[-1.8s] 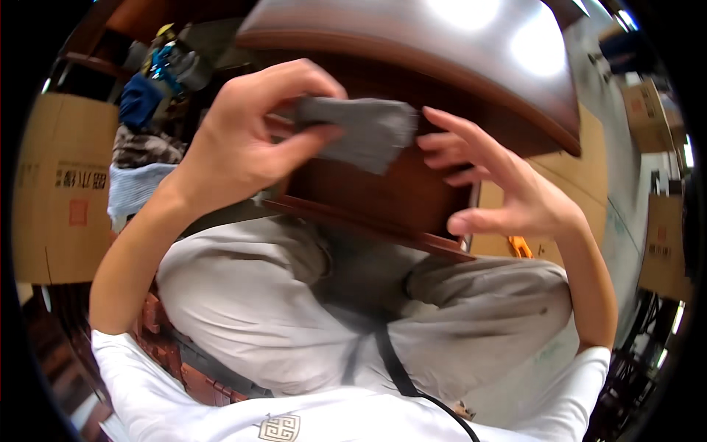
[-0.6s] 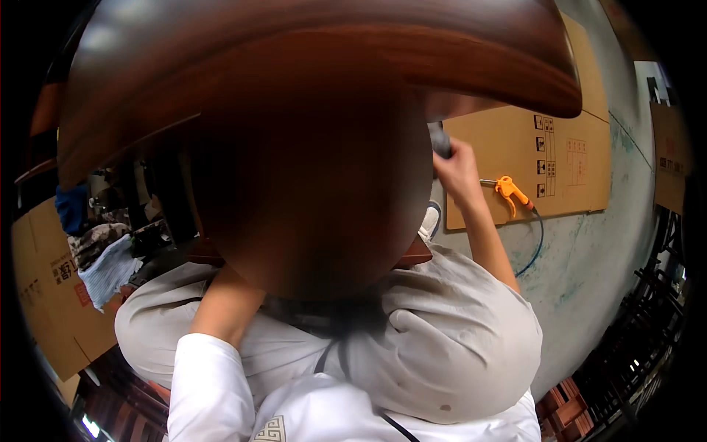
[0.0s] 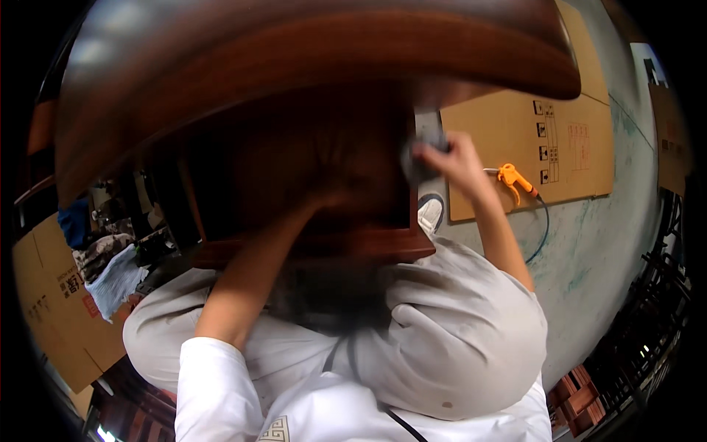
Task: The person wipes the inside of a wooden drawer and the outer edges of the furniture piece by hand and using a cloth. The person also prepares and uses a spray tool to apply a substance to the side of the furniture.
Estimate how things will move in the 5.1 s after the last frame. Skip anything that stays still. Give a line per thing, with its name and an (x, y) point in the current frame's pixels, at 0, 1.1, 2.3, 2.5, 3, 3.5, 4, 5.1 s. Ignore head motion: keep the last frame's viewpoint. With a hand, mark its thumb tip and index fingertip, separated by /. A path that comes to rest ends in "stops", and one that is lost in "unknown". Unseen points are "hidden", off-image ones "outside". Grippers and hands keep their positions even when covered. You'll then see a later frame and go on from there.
grey sanding cloth: (422, 158) (458, 188) (342, 183) (175, 196) hidden hidden hidden hidden
orange air blow gun: (513, 179) (513, 179) (513, 179) (513, 179) (512, 182) (511, 184) hidden (91, 307)
blue air hose with orange coupler: (546, 230) (546, 230) hidden hidden (540, 213) hidden hidden (569, 338)
left hand: (361, 184)/(356, 155) (414, 144)/(402, 152) (345, 196)/(347, 167) (180, 207)/(174, 185) (167, 296)/(152, 269) (189, 300)/(176, 267) (433, 407)/outside (118, 275)/(117, 266)
right hand: (415, 161)/(421, 157) (449, 182)/(446, 181) (451, 169)/(441, 157) (503, 173)/(505, 165) (515, 182)/(526, 170) (512, 172)/(520, 164) unknown

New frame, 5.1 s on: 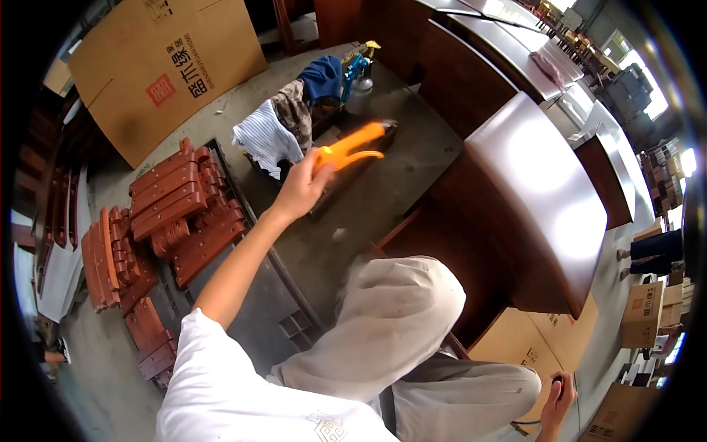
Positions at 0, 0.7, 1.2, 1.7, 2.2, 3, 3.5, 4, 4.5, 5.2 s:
orange air blow gun: (348, 147) (328, 136) (332, 143) stops
green spray gun with metal cup: hidden (349, 141) (344, 139) (379, 110) (584, 308) (577, 383) (606, 401) (619, 411) (620, 409) (610, 381)
blue air hose with orange coupler: (530, 422) (543, 417) (512, 402) (524, 401) (547, 397) (515, 403) (537, 386) (529, 416) (516, 432) (535, 407)
left hand: (333, 166)/(333, 160) (320, 143)/(315, 142) (352, 147)/(338, 139) (374, 113)/(377, 93) (587, 311)/(588, 275) (538, 381)/(552, 365) (550, 406)/(557, 396) (537, 422)/(540, 416) (524, 437)/(542, 422) (533, 419)/(549, 408)
right hand: (560, 377)/(555, 382) (556, 384)/(551, 383) (552, 363)/(545, 370) (554, 362)/(545, 356) (530, 382)/(571, 342) (566, 388)/(564, 390) (602, 404)/(598, 400) (626, 413)/(633, 394) (621, 415)/(628, 399) (601, 380)/(613, 365)

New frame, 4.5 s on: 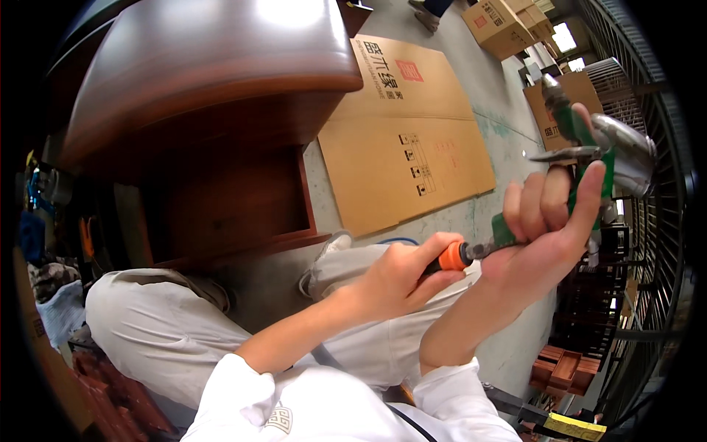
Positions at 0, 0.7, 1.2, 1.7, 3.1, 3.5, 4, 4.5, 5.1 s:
green spray gun with metal cup: (581, 149) (505, 127) (332, 104) (291, 180) (319, 185) (373, 187) (401, 185) (367, 204) (376, 203)
blue air hose with orange coupler: (451, 256) (437, 231) (382, 251) (271, 288) (260, 293) (302, 248) (387, 225) (356, 228) (378, 246)
left hand: (454, 280)/(459, 243) (438, 254)/(444, 225) (458, 253)/(506, 209) (401, 280)/(416, 240) (442, 302)/(419, 251) (421, 301)/(434, 279) (266, 267)/(267, 240) (266, 279)/(270, 261) (268, 284)/(272, 275)
right hand: (600, 168)/(577, 123) (480, 141)/(480, 98) (279, 151)/(268, 81) (278, 184)/(261, 97) (240, 225)/(215, 155) (331, 216)/(293, 164) (394, 194)/(382, 183) (358, 212)/(354, 200) (365, 209)/(363, 208)

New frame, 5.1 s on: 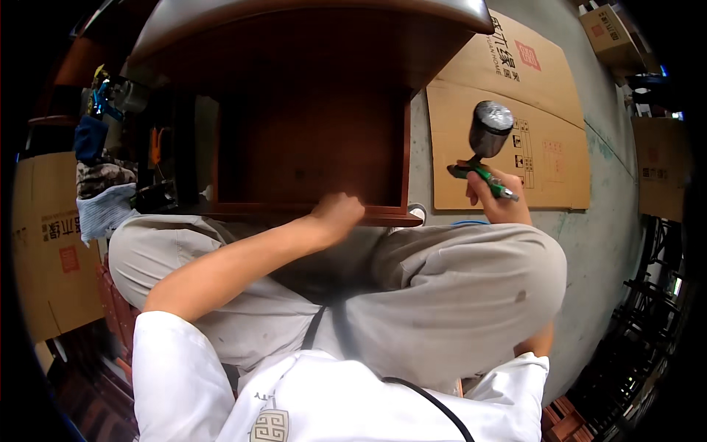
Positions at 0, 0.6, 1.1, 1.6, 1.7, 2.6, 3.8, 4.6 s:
green spray gun with metal cup: (481, 173) (453, 177) (452, 173) (440, 165) (440, 165) (438, 160) (459, 177) (454, 180)
blue air hose with orange coupler: (468, 222) (438, 211) (459, 212) (480, 213) (479, 213) (481, 213) (438, 212) hidden
left hand: (336, 227)/(342, 219) (334, 228)/(340, 213) (438, 215)/(448, 200) (450, 210)/(465, 194) (449, 209)/(463, 194) (452, 202)/(465, 190) (530, 407)/(542, 398) (531, 372)/(535, 365)
right hand: (467, 176)/(464, 175) (437, 179)/(435, 168) (442, 178)/(439, 160) (433, 181)/(429, 166) (431, 181)/(428, 168) (433, 177)/(431, 161) (446, 177)/(444, 168) (435, 174)/(436, 174)

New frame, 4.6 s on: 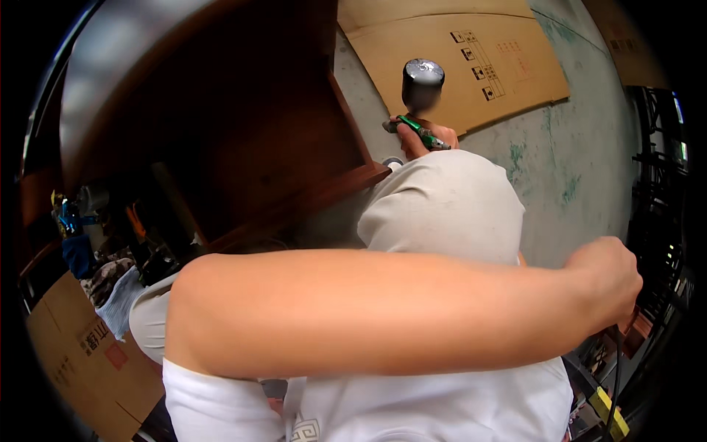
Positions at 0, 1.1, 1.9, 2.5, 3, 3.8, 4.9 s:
green spray gun with metal cup: (418, 128) (392, 113) stops
left hand: (556, 316)/(560, 306) (418, 153)/(431, 136) (417, 155)/(427, 135) stops
right hand: (394, 131)/(397, 128) (394, 132)/(383, 108) stops

